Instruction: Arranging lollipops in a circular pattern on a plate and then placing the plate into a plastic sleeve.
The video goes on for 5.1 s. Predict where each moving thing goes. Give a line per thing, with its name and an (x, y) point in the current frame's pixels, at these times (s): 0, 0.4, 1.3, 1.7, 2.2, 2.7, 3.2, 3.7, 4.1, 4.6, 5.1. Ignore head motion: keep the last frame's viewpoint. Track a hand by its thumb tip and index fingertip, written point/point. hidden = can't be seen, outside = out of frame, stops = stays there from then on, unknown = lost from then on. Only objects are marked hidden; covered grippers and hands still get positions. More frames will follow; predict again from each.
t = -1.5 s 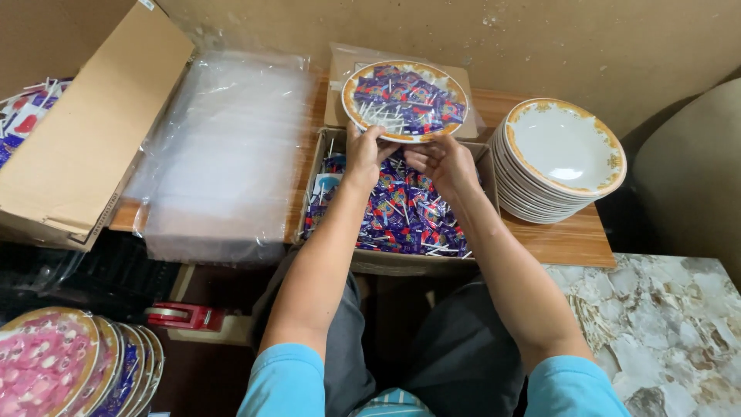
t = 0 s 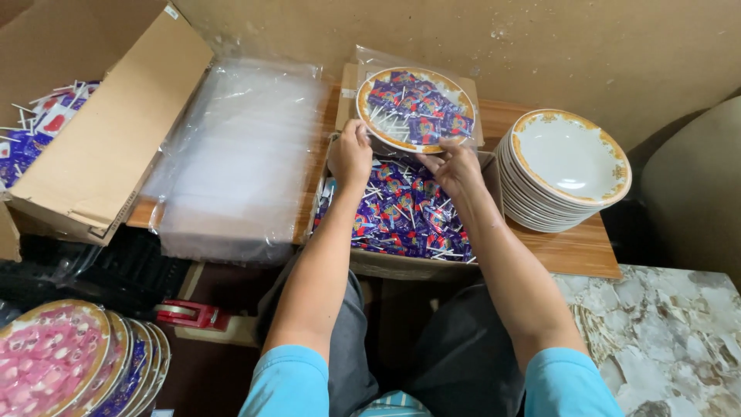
gold-rimmed plate of purple lollipops: (416, 109) (428, 102) (418, 106) (422, 108) (422, 108) (422, 108) (422, 108) (426, 106) (427, 107) (430, 104) (424, 79)
clear plastic sleeve: (413, 102) (424, 112) (421, 139) (422, 154) (426, 155) (424, 160) (423, 160) (426, 153) (429, 156) (433, 148) (428, 133)
left hand: (361, 128)/(365, 128) (367, 142)/(375, 143) (368, 184)/(376, 181) (363, 182)/(373, 174) (379, 172)/(348, 144) (375, 190)/(341, 155) (379, 184)/(346, 143) (382, 114)/(378, 116) (388, 115)/(385, 114) (397, 109)/(384, 107) (383, 89)/(393, 89)
right hand: (442, 139)/(445, 136) (450, 131)/(449, 138) (438, 142)/(443, 141) (508, 194)/(502, 206) (488, 157)/(495, 153) (475, 182)/(491, 164) (489, 183)/(506, 154) (489, 128)/(502, 117) (479, 134)/(499, 117) (473, 166)/(480, 144) (491, 191)/(484, 170)

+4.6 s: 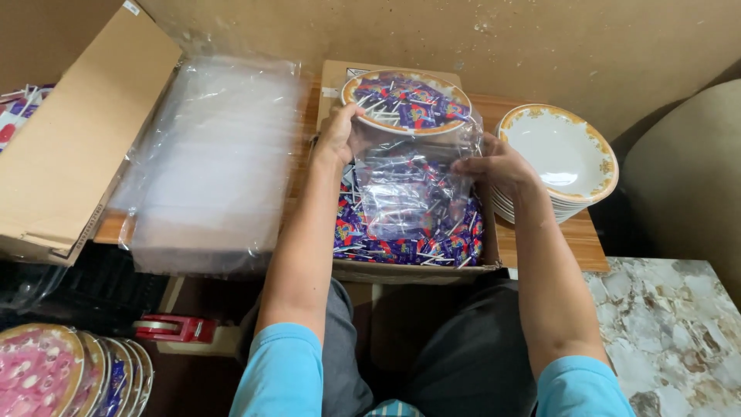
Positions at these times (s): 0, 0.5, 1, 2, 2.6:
gold-rimmed plate of purple lollipops: (405, 102) (395, 77) (414, 87) (435, 86) (454, 121)
clear plastic sleeve: (410, 148) (403, 134) (416, 133) (434, 106) (455, 122)
left hand: (370, 108)/(357, 105) (353, 89)/(364, 87) (364, 99)/(376, 92) (382, 109)/(378, 81) (391, 103)/(413, 117)
right hand: (452, 167)/(459, 143) (472, 193)/(463, 171) (535, 112)/(455, 130) (446, 134)/(428, 131) (506, 115)/(458, 110)

